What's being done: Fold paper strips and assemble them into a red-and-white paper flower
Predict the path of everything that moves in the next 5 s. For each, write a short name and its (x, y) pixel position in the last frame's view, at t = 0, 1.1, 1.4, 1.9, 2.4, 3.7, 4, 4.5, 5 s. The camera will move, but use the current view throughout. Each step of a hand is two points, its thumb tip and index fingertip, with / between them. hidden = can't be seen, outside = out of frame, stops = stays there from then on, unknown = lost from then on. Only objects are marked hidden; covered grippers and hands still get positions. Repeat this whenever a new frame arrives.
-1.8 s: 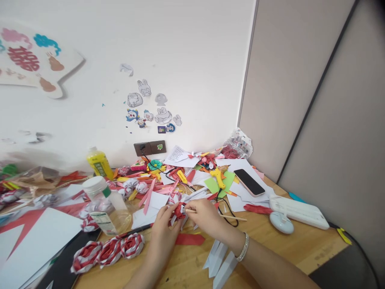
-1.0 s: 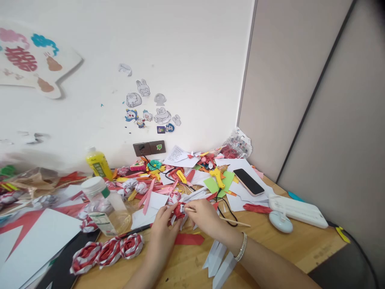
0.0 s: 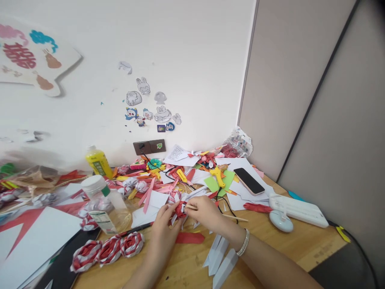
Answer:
thin wooden stick: (224, 214) (224, 214) (224, 214) (222, 206) stops
left hand: (181, 216)/(181, 202) (179, 212)/(172, 201) (181, 214)/(173, 199) (180, 216)/(180, 201) (180, 218)/(184, 204) (180, 219)/(184, 204) (181, 218)/(184, 203) (181, 217)/(183, 202) (179, 214)/(178, 199)
right hand: (189, 210)/(193, 217) (186, 205)/(184, 205) (185, 206)/(184, 209) (186, 210)/(183, 209) (186, 209)/(186, 213) (189, 207)/(187, 211) (188, 208)/(187, 210) (186, 207)/(187, 209) (184, 207)/(182, 207)

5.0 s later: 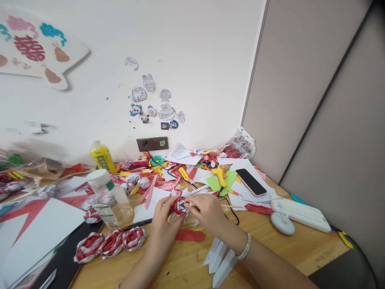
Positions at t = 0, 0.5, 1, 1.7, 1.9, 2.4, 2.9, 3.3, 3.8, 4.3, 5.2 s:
thin wooden stick: (224, 206) (225, 211) (224, 211) (223, 206) (224, 207) (223, 210) (224, 210) (224, 209) (224, 211) (228, 208) (230, 212)
left hand: (181, 211)/(180, 196) (181, 212)/(181, 197) (180, 213)/(180, 197) (180, 212)/(179, 196) (179, 212)/(179, 196) (178, 212)/(179, 196) (178, 212)/(179, 196) (178, 212)/(180, 196) (179, 213)/(182, 198) (184, 214)/(185, 197) (189, 214)/(178, 194)
right hand: (186, 204)/(184, 204) (189, 201)/(187, 203) (187, 204)/(186, 205) (188, 204)/(187, 204) (187, 203)/(187, 204) (188, 202)/(187, 204) (188, 203)/(187, 204) (187, 203)/(186, 204) (188, 203)/(186, 204) (189, 202)/(188, 198) (192, 210)/(195, 214)

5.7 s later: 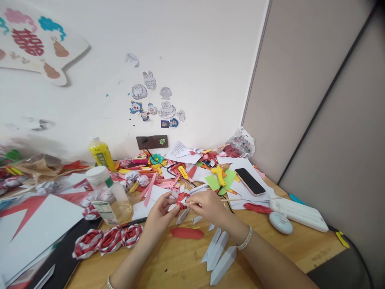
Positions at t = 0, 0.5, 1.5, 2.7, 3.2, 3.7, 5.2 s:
red-and-white paper flower: (181, 201) (181, 200) (180, 201) (180, 200) (180, 201) (181, 200) (176, 195)
thin wooden stick: (194, 203) (223, 208) (223, 211) (228, 216) (225, 215) (226, 216) (198, 194)
left hand: (181, 205)/(173, 194) (182, 205)/(173, 194) (182, 205)/(172, 196) (182, 205)/(172, 197) (182, 206)/(173, 194) (181, 207)/(175, 199) (178, 201)/(162, 184)
right hand: (188, 203)/(187, 209) (186, 202)/(187, 208) (188, 203)/(189, 212) (187, 202)/(192, 213) (185, 204)/(189, 209) (183, 202)/(189, 208) (191, 195)/(186, 184)

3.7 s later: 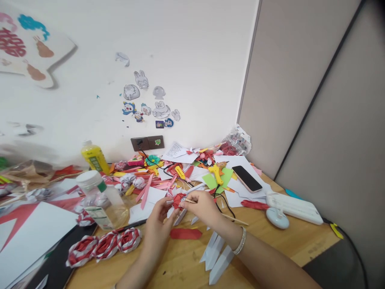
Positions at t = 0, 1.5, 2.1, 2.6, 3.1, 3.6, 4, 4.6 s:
red-and-white paper flower: (178, 201) (172, 197) (171, 203) (180, 199) (169, 198) (173, 203) (169, 205) (179, 211)
thin wooden stick: (223, 215) (195, 194) (185, 193) (191, 187) (187, 186) hidden hidden hidden
left hand: (178, 209)/(172, 200) (174, 203)/(158, 186) (175, 207)/(170, 194) (177, 210)/(172, 192) (175, 205)/(169, 193) (179, 209)/(171, 198) (177, 206)/(165, 201) (173, 204)/(172, 202)
right hand: (180, 203)/(186, 208) (187, 195)/(182, 185) (182, 199)/(178, 189) (186, 193)/(183, 184) (186, 190)/(183, 190) (184, 192)/(183, 198) (178, 202)/(178, 200) (184, 196)/(180, 199)

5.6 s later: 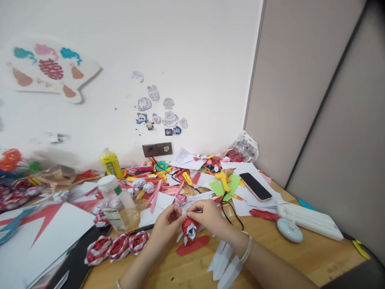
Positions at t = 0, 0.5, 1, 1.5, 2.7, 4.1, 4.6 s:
red-and-white paper flower: (190, 229) (192, 235) (194, 237) (192, 234) (190, 237) (190, 236) (190, 231)
left hand: (187, 214)/(182, 217) (192, 221)/(186, 220) (193, 224)/(187, 224) (191, 220)/(186, 222) (188, 227)/(188, 230) (189, 226)/(187, 225) (188, 218)/(184, 224)
right hand: (189, 214)/(186, 217) (189, 223)/(192, 221) (190, 227)/(195, 223) (190, 223)/(194, 221) (194, 225)/(194, 225) (191, 225)/(189, 228) (187, 221)/(184, 223)

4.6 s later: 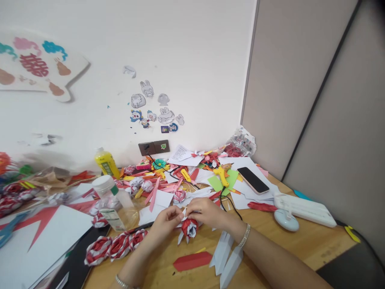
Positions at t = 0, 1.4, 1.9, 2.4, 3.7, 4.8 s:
red-and-white paper flower: (189, 227) (185, 225) (185, 226) (187, 213) (185, 211) (185, 234)
left hand: (187, 214)/(183, 220) (184, 210)/(180, 218) (185, 210)/(180, 218) (182, 206)/(181, 203) (180, 214)/(183, 213) (186, 218)/(182, 223)
right hand: (186, 217)/(183, 220) (183, 218)/(190, 225) (182, 219)/(187, 226) (188, 202)/(188, 201) (186, 211)/(187, 210) (186, 223)/(188, 219)

